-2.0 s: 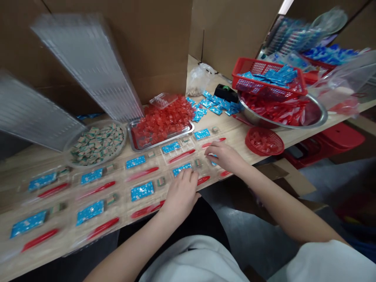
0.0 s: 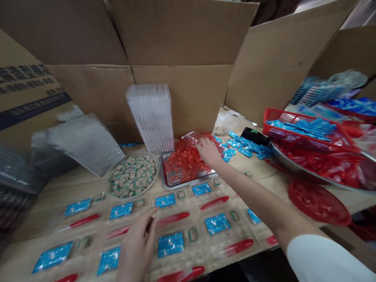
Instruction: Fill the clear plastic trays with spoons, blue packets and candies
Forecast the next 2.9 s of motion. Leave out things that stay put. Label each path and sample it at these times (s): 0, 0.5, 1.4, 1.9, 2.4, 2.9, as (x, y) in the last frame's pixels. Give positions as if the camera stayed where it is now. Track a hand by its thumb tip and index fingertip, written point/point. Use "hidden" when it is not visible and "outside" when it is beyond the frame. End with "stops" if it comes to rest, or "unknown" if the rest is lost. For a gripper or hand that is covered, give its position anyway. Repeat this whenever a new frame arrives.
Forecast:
clear plastic tray: (194, 139) (178, 184) (161, 227) (163, 226) (141, 218) (142, 181)
left hand: (155, 222)/(155, 211) (174, 184)/(171, 168) (161, 228)/(163, 195) (161, 221)/(163, 193) (141, 217)/(150, 190) (108, 200)/(112, 182)
right hand: (200, 149)/(197, 149) (198, 215)/(193, 218) (154, 223)/(156, 222) (154, 222)/(157, 222) (127, 209)/(135, 214) (137, 182)/(143, 187)

